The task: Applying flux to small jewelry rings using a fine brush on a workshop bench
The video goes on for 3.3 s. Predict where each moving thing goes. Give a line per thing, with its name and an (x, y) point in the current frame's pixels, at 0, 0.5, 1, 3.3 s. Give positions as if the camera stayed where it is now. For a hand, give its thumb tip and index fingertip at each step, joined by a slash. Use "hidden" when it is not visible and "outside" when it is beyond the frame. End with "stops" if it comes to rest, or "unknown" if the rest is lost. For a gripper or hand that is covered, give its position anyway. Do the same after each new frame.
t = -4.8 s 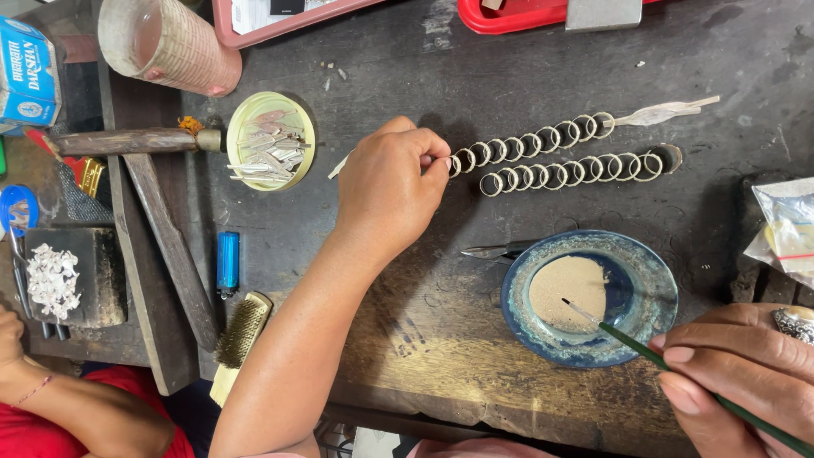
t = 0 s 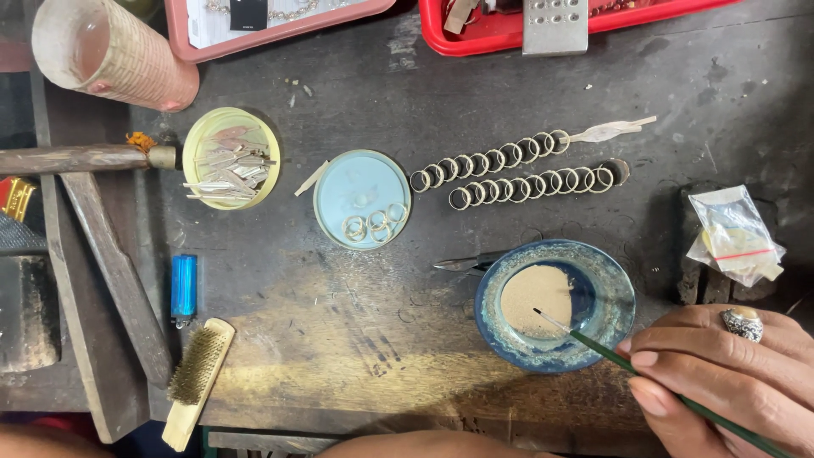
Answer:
fine green-handled brush: (668, 392) (658, 378) (658, 387) hidden
right hand: (633, 375)/(640, 355) (624, 360)/(626, 344) (617, 363)/(623, 344) outside

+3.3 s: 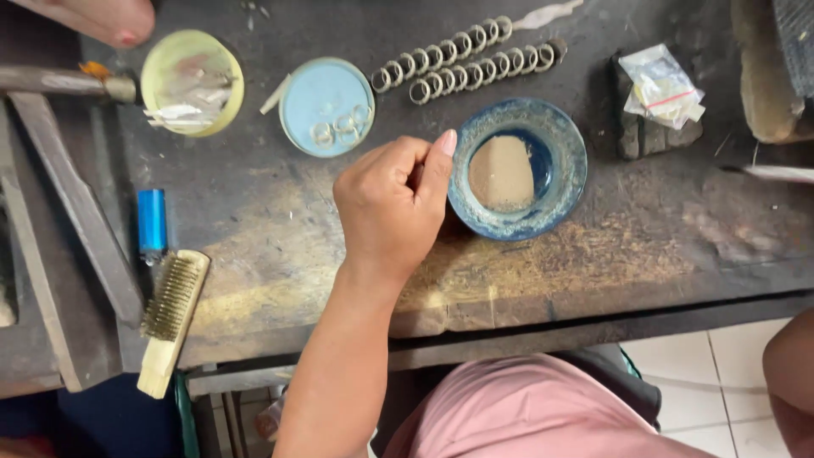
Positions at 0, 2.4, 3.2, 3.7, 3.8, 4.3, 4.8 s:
fine green-handled brush: hidden (540, 239) (617, 120) (582, 148) (609, 124) (619, 116) (562, 134)
left hand: (446, 138)/(418, 192) (563, 352)/(602, 211) (593, 363)/(635, 222) (584, 354)/(595, 205) (583, 355)/(598, 198) (592, 353)/(618, 188) (575, 340)/(588, 218)
right hand: (791, 206)/(813, 215) (561, 140)/(586, 144) (635, 198)/(571, 152) (579, 197)/(541, 156) (614, 180)/(565, 138) (628, 170)/(569, 128) (558, 177)/(514, 138)

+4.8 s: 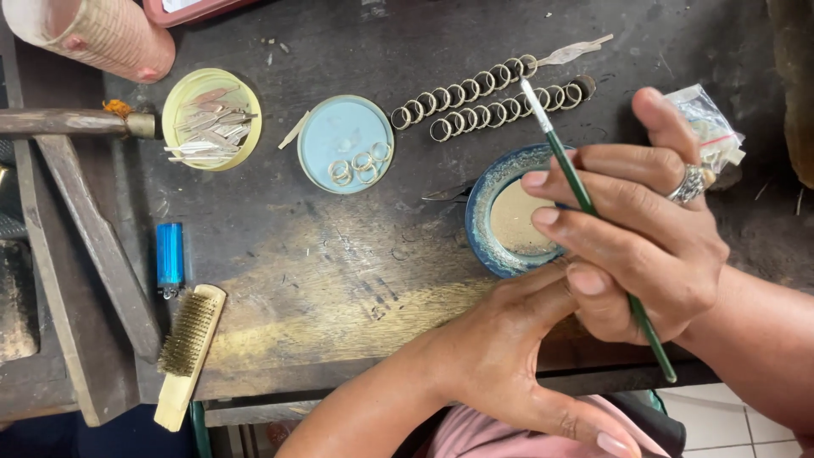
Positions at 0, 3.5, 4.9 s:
fine green-handled brush: (596, 226) (676, 178) (652, 141)
right hand: (594, 279)/(542, 219) (646, 144)/(596, 120) (623, 148)/(586, 123)

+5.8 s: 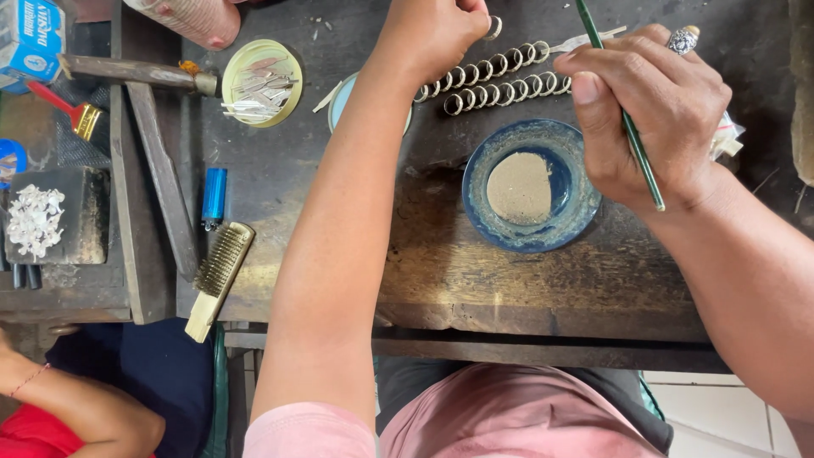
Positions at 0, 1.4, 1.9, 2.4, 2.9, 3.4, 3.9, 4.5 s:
fine green-handled brush: (610, 76) (614, 88) (620, 36) (647, 45) (653, 60) (631, 50) (619, 48) (630, 51)
small silver ring: (491, 27) (452, 147) (448, 154) (447, 156) (453, 146) (448, 139) (440, 146) (463, 235)
left hand: (471, 30)/(461, 28) (452, 149)/(451, 149) (452, 153)/(453, 145) (450, 156)/(463, 149) (454, 151)/(459, 139) (449, 149)/(452, 135) (446, 149)/(447, 131) (460, 241)/(461, 230)
right hand: (582, 78)/(560, 64) (578, 72)/(557, 68) (595, 11)/outside (613, 16)/(606, 28) (617, 22)/(606, 39) (598, 35)/(603, 44) (598, 44)/outside (608, 38)/outside

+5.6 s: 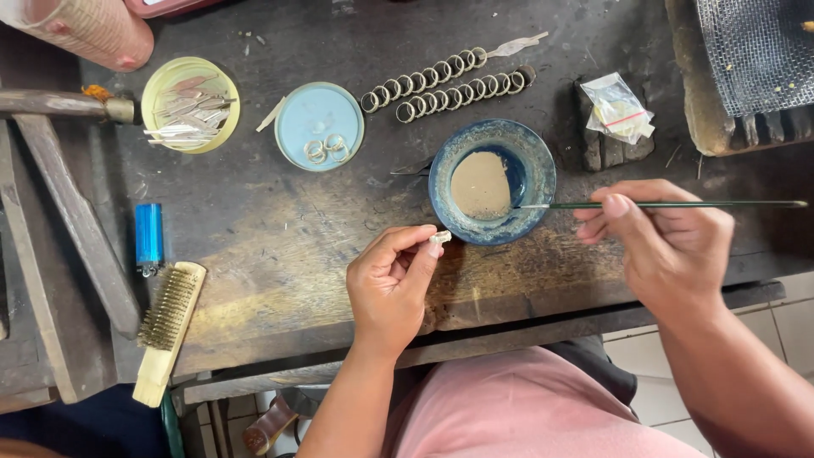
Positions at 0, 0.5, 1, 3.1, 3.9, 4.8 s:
fine green-handled brush: (661, 205) (664, 230) (690, 237) (616, 208) (582, 80) (594, 70)
small silver ring: (440, 238) (442, 235) (446, 242) (442, 243) (434, 156) (449, 157)
left hand: (435, 245)/(434, 233) (435, 245)/(436, 233) (439, 244)/(440, 233) (435, 247)/(437, 235) (429, 154)/(437, 142) (443, 164)/(446, 156)
right hand: (611, 199)/(601, 195) (624, 214)/(615, 215) (617, 219)/(615, 213) (574, 210)/(572, 205) (550, 82)/(548, 88) (541, 89)/(541, 98)

